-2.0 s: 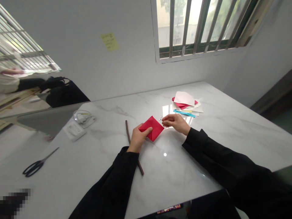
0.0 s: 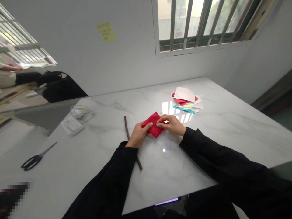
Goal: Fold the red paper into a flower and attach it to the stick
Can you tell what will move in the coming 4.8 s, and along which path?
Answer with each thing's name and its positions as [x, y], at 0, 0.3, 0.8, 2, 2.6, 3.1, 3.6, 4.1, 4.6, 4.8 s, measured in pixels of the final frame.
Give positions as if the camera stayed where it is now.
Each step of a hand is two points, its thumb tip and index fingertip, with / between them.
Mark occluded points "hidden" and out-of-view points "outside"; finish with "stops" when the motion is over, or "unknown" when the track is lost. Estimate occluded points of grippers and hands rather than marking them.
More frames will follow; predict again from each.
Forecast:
right hand: [156, 125]/[156, 126] [156, 125]/[156, 125] [156, 124]/[157, 124] [156, 123]/[157, 121] [156, 122]/[157, 121] [156, 122]/[157, 121] [155, 123]/[156, 121] [156, 123]/[156, 121] [156, 122]/[155, 119] [156, 123]/[155, 118]

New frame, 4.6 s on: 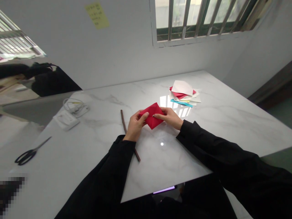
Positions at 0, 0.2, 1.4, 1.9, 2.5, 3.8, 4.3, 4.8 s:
folded red paper flower: [152, 116] [152, 116] [156, 118] [161, 119] [164, 121] [166, 120] [165, 119] [159, 116]
left hand: [150, 113]/[149, 113] [149, 113]/[148, 113] [151, 116]/[150, 109] [154, 121]/[156, 110] [156, 127]/[160, 114] [156, 127]/[158, 115] [157, 127]/[158, 115] [156, 122]/[158, 112]
right hand: [153, 116]/[152, 112] [153, 116]/[152, 111] [158, 119]/[155, 118] [160, 120]/[162, 119] [162, 120]/[164, 118] [166, 120]/[166, 118] [163, 120]/[164, 117] [160, 116]/[157, 112]

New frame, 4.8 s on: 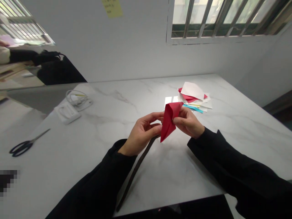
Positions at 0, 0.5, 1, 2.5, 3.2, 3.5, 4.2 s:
folded red paper flower: [170, 120] [166, 113] [164, 114] [165, 113] [157, 103] [150, 100] [145, 99]
brown wooden stick: [139, 163] [140, 158] [149, 163] [150, 158] [142, 148] [140, 143] [138, 142]
small metal pin: hidden [167, 113] [165, 114] [166, 112] [157, 102] [150, 100] [143, 100]
left hand: [167, 127]/[169, 115] [164, 121]/[167, 115] [163, 125]/[162, 114] [163, 134]/[164, 116] [155, 121]/[153, 115] [150, 116]/[147, 111] [151, 115]/[147, 110]
right hand: [172, 121]/[168, 115] [167, 114]/[164, 111] [165, 114]/[163, 114] [165, 113]/[164, 113] [177, 101]/[173, 110] [169, 108]/[171, 118] [164, 123]/[163, 121]

